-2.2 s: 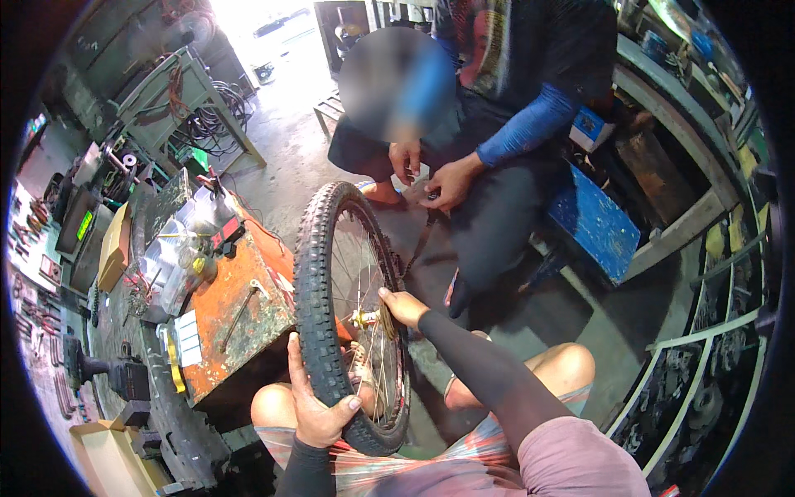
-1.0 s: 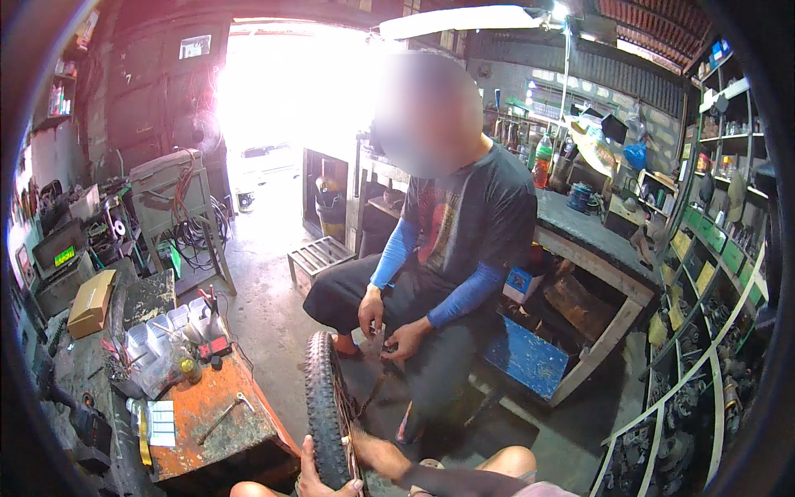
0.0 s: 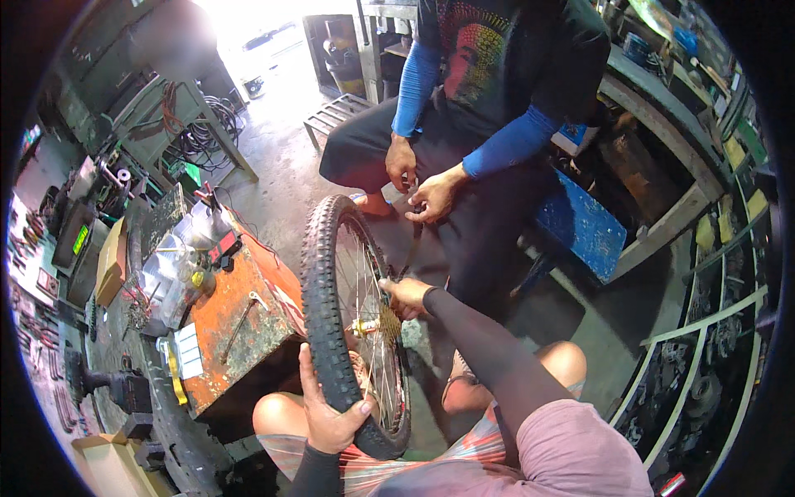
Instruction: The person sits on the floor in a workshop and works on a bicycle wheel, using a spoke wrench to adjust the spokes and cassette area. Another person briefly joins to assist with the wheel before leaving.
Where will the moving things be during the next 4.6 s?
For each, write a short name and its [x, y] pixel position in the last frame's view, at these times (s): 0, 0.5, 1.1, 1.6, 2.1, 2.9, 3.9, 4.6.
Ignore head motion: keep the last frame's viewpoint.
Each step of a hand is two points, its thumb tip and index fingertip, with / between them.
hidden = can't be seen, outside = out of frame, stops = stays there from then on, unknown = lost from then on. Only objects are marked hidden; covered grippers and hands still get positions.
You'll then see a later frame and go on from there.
left hand: [371, 405]/[300, 345] [365, 407]/[293, 346] [352, 406]/[280, 349] unknown
right hand: [380, 285]/[392, 305] [401, 325]/[391, 319] [404, 336]/[382, 320] [390, 324]/[383, 312] [382, 306]/[387, 323] [397, 317]/[392, 296] [402, 316]/[400, 318] [392, 305]/[395, 319]

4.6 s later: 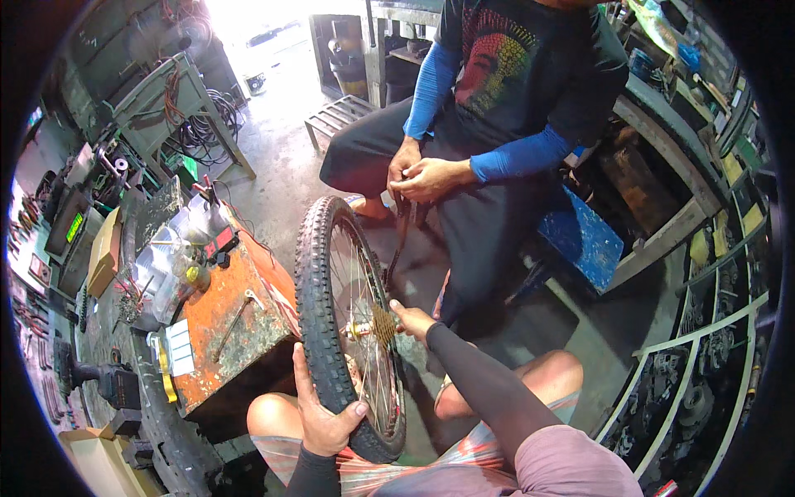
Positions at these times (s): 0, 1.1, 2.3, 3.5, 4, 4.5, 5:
bicycle wheel with knobby tire: [350, 329] [354, 334] [331, 342] [327, 342] stops
left hand: [367, 402]/[293, 343] [368, 409]/[296, 349] [270, 400]/[219, 357] [260, 402]/[220, 362] [253, 404]/[224, 370] [253, 403]/[219, 372] [255, 402]/[225, 372]
right hand: [389, 307]/[391, 322] [388, 311]/[388, 323] [365, 369]/[354, 334] [364, 365]/[357, 334] [357, 363]/[352, 337] stops

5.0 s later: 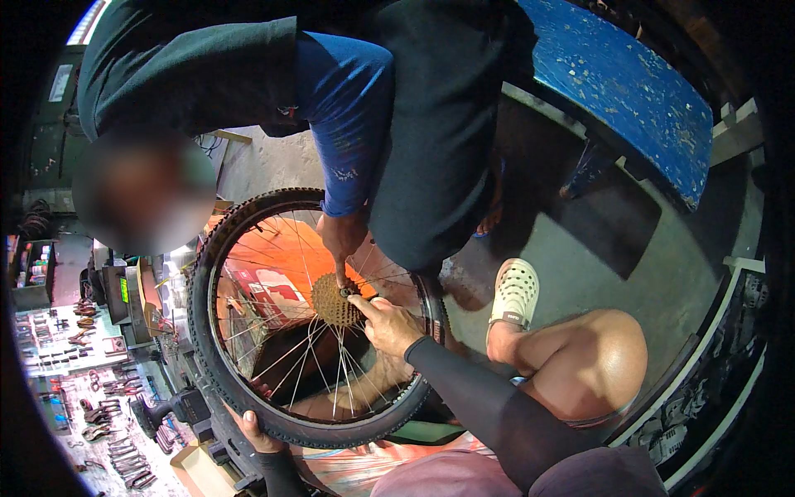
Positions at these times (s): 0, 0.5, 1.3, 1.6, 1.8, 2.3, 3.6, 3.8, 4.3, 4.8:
bicycle wheel with knobby tire: [317, 318] [317, 317] [316, 318] [316, 318] [315, 317] [316, 319] [317, 317] [317, 317] [306, 324] [287, 329]
left hand: [248, 413]/[234, 382] [249, 413]/[234, 381] [248, 414]/[234, 382] [248, 414]/[234, 380] [249, 414]/[235, 381] [249, 413]/[236, 380] [248, 412]/[235, 379] [248, 412]/[234, 379] [253, 411]/[232, 375] [268, 400]/[236, 362]
right hand: [369, 324]/[353, 296] [368, 325]/[350, 297] [373, 328]/[350, 298] [370, 326]/[351, 298] [371, 325]/[352, 300] [370, 322]/[353, 299] [377, 326]/[355, 299] [376, 324]/[357, 299] [350, 286]/[352, 283] [362, 268]/[373, 265]

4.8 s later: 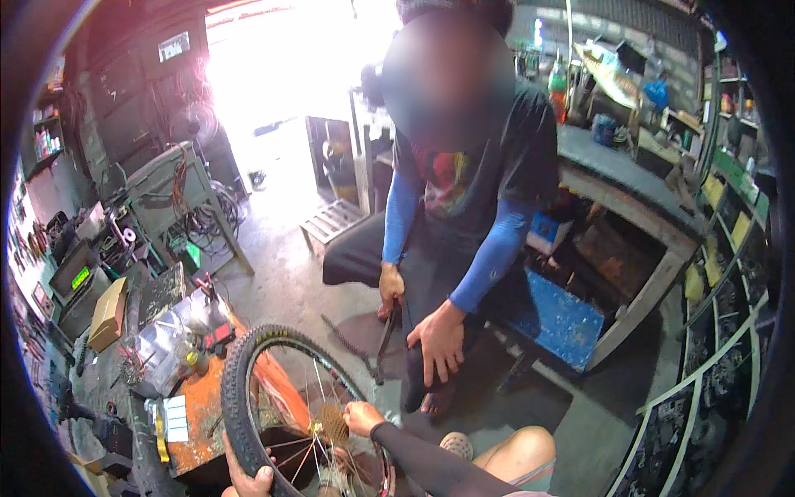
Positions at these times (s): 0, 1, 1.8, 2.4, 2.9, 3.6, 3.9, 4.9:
left hand: [272, 469]/[231, 432] [333, 482]/[279, 433] [321, 476]/[267, 427] [271, 431]/[233, 388] [240, 433]/[214, 401] [232, 437]/[206, 410] [232, 437]/[205, 411] [241, 437]/[210, 408]
right hand: [343, 415]/[349, 417] [370, 411]/[374, 420] [396, 424]/[381, 403] [402, 465]/[390, 438] [396, 488]/[385, 470] [394, 494]/[386, 477] [396, 494]/[382, 474] [396, 492]/[384, 469]

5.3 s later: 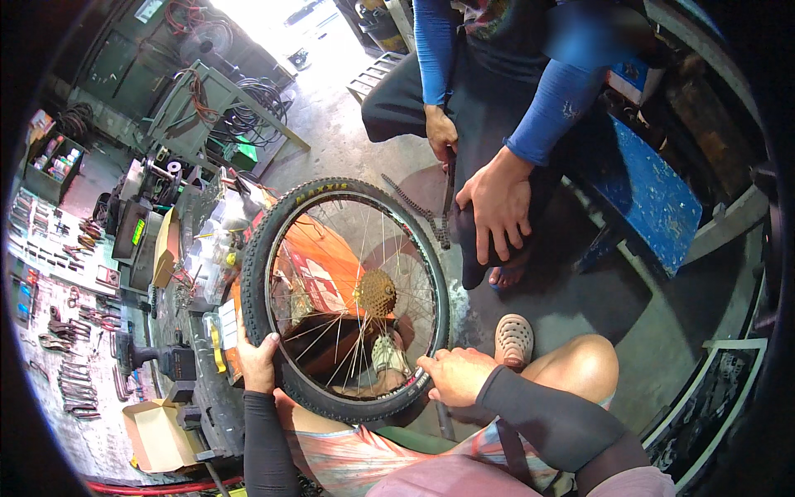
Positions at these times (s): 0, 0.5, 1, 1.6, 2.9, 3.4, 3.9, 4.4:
bicycle wheel with knobby tire: [347, 301] [349, 304] [366, 279] [363, 290] [376, 288] [368, 292] stops
metal quick-release skewer: [244, 331] [244, 331] [244, 331] [244, 331] [264, 311] [269, 343] [368, 372] [377, 376]
left hand: [275, 335]/[247, 309] [280, 333]/[252, 304] [301, 301]/[270, 278] [307, 334]/[270, 312] [265, 322]/[265, 312] [275, 373]/[269, 360] [350, 383]/[347, 371] [385, 386]/[373, 359]
right hand: [434, 392]/[430, 366] [436, 391]/[434, 365] [442, 379]/[436, 347] [438, 381]/[433, 351] [447, 368]/[441, 336] [420, 370]/[410, 334] [414, 349]/[399, 331] [403, 356]/[391, 339]

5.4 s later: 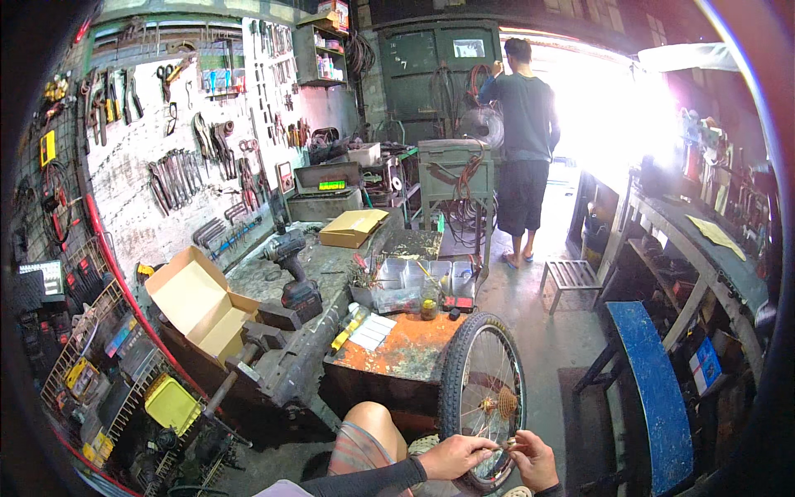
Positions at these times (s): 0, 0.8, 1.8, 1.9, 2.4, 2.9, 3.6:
bicycle wheel with knobby tire: [483, 401] [482, 402] [494, 376] [489, 372] stops
metal quick-release skewer: [501, 447] [413, 351] hidden hidden hidden [442, 353] hidden
left hand: [490, 453]/[494, 445] [410, 357]/[409, 350] [481, 333]/[474, 320] [469, 324]/[460, 314] [452, 331]/[431, 304] [487, 462]/[503, 447] [478, 477]/[486, 463]
right hand: [511, 453]/[517, 435] [505, 462]/[518, 432] [479, 451]/[495, 423] [482, 441]/[496, 413] [480, 458]/[494, 432] [482, 484]/[479, 474] [494, 488]/[497, 486]

